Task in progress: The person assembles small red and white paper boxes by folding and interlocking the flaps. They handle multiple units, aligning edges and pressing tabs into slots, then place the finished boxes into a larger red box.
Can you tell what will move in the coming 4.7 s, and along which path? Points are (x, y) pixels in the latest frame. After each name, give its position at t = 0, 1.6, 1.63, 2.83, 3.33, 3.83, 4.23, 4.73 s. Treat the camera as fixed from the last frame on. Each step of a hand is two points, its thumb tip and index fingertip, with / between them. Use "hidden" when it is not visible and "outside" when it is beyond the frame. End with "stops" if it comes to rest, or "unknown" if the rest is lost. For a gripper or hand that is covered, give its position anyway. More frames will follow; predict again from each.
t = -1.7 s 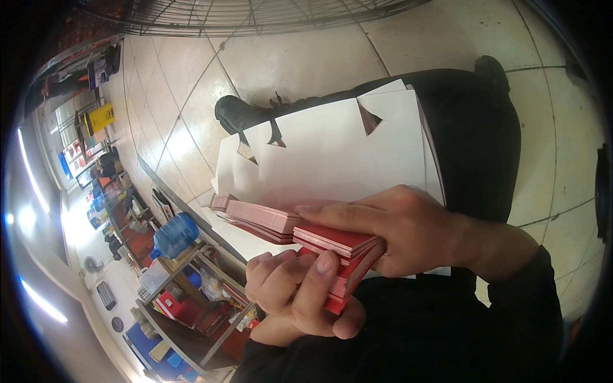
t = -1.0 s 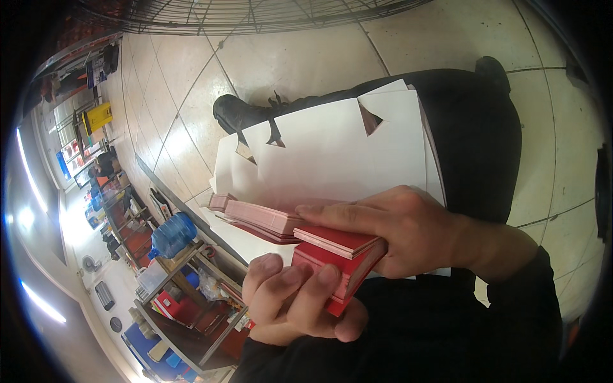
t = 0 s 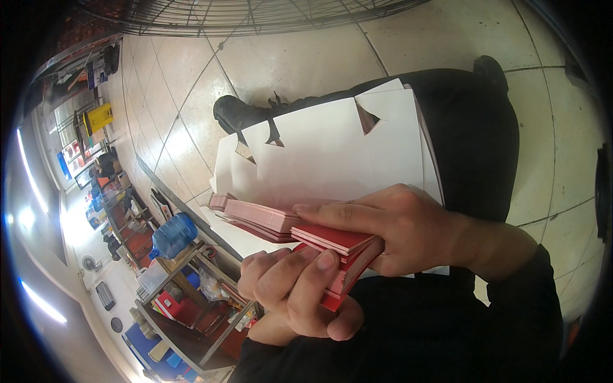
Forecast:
stack of red and white flat box blanks: (286, 232) (286, 235) (285, 236) (285, 236) (264, 222) (263, 217) (254, 207) (314, 213)
left hand: (338, 336)/(325, 251) (332, 356)/(314, 256) (335, 353)/(317, 253) (386, 326)/(336, 283) (354, 267)/(325, 260) (361, 264)/(327, 266) (345, 247)/(310, 256) (334, 198)/(314, 189)
right hand: (344, 263)/(299, 210) (345, 262)/(300, 216) (345, 262)/(301, 214) (365, 312)/(307, 216) (359, 239)/(323, 205) (355, 218)/(313, 197) (351, 191)/(308, 190) (357, 155)/(314, 173)

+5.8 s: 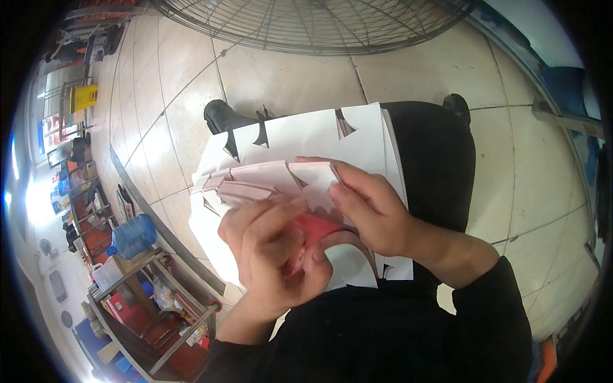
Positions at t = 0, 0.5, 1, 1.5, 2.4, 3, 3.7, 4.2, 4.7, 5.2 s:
left hand: (317, 235)/(297, 238) (310, 257)/(298, 256) (322, 262)/(301, 264) (326, 257)/(300, 260) (325, 266)/(300, 256) (319, 264)/(294, 264) (318, 258)/(294, 259) (320, 255)/(295, 258) (323, 255)/(297, 254) (319, 252)/(298, 250)
right hand: (331, 189)/(300, 171) (331, 215)/(295, 184) (332, 221)/(293, 198) (335, 222)/(297, 201) (337, 217)/(298, 211) (337, 215)/(295, 207) (329, 206)/(297, 198) (333, 205)/(298, 199) (332, 203)/(299, 195) (334, 203)/(299, 194)

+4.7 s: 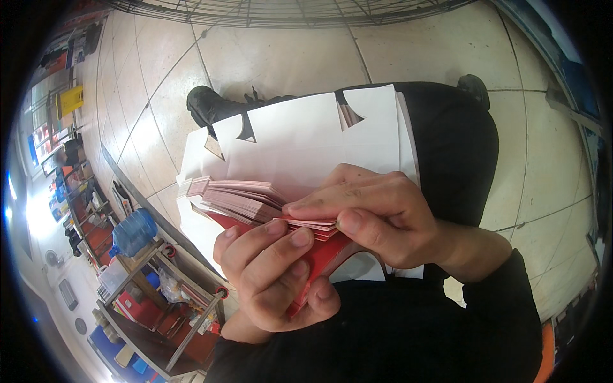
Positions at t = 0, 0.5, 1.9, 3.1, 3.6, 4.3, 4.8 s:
left hand: (327, 274)/(298, 279) (322, 272)/(299, 275) (325, 264)/(300, 263) (319, 259)/(301, 228) (320, 259)/(304, 234) (316, 262)/(307, 247) (317, 261)/(306, 246)
right hand: (336, 223)/(296, 212) (339, 221)/(296, 208) (342, 198)/(299, 188) (332, 224)/(298, 210) (332, 224)/(299, 211) (340, 220)/(297, 207) (338, 224)/(297, 207)

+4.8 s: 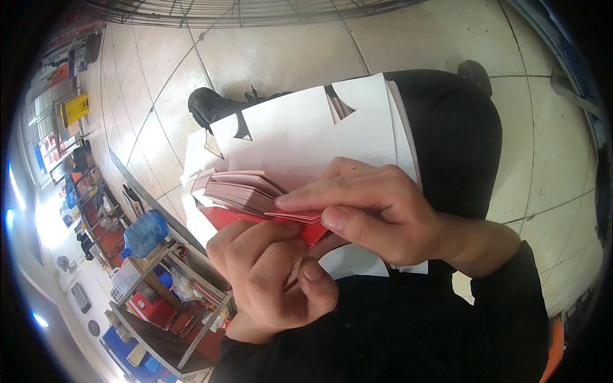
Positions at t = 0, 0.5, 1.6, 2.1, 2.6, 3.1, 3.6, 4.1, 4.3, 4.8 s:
stack of red and white flat box blanks: (262, 206) (263, 207) (231, 222) (226, 256) (239, 255) (247, 264) (247, 272) (258, 272) (266, 273) (275, 292)
left hand: (311, 256)/(298, 240) (313, 254)/(294, 228) (326, 243)/(305, 213) (301, 273)/(304, 260) (307, 244)/(309, 232) (307, 246)/(306, 236) (295, 255)/(297, 254) (307, 263)/(305, 266) (298, 274)/(296, 278) (244, 297)/(240, 297)
right hand: (331, 217)/(290, 202) (334, 226)/(289, 208) (351, 234)/(312, 178) (382, 187)/(369, 118) (386, 110)/(382, 87) (379, 147)/(390, 133) (366, 236)/(358, 212) (353, 146)/(327, 123) (355, 177)/(331, 139) (344, 229)/(320, 192)

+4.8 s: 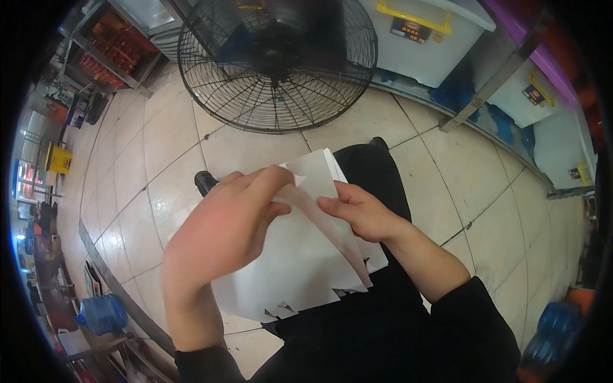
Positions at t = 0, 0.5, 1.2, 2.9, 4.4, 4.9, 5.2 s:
stack of red and white flat box blanks: (283, 251) (280, 249) (242, 269) (316, 335) (289, 245) (258, 244) (289, 245)
left hand: (275, 211)/(283, 186) (256, 223)/(225, 183) (174, 295)/(168, 281) (217, 352)/(200, 338) (183, 308)/(167, 271) (174, 276)/(160, 248) (175, 264)/(167, 244)
right hand: (320, 200)/(304, 196) (326, 230)/(321, 204) (302, 212)/(294, 186) (340, 170)/(345, 146) (353, 159)/(338, 153) (386, 164)/(367, 145) (423, 188)/(357, 161)

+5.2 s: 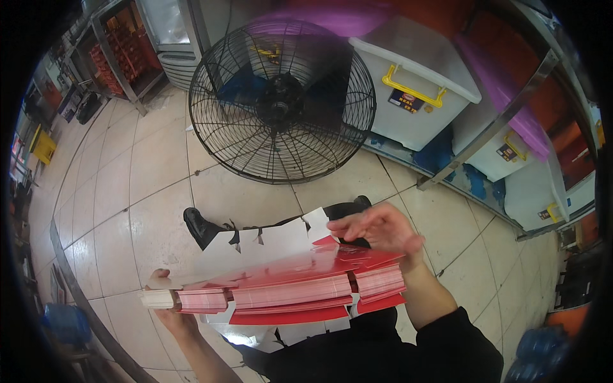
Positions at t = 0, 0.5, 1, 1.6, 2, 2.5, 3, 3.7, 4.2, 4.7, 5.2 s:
stack of red and white flat box blanks: (283, 290) (280, 291) (271, 274) (290, 264) (295, 298) (318, 363) (307, 355) (480, 221) (427, 241) (416, 248) (416, 247)
left hand: (171, 298)/(158, 276) (177, 289)/(158, 263) (168, 288)/(156, 262) (214, 286)/(213, 277) (213, 331)/(220, 319) (216, 292)/(195, 270) (208, 315)/(191, 300) (189, 317)/(185, 310) (212, 330)/(209, 324) (208, 334)/(204, 335) (257, 249)/(251, 234)
right hand: (415, 245)/(361, 222) (340, 290)/(345, 249) (322, 274)/(326, 236) (357, 236)/(367, 215) (371, 290)/(371, 259) (372, 342)/(365, 327) (365, 344)/(356, 322) (515, 257)/(525, 247) (458, 247)/(459, 244) (440, 259)/(442, 257) (435, 264)/(434, 274)

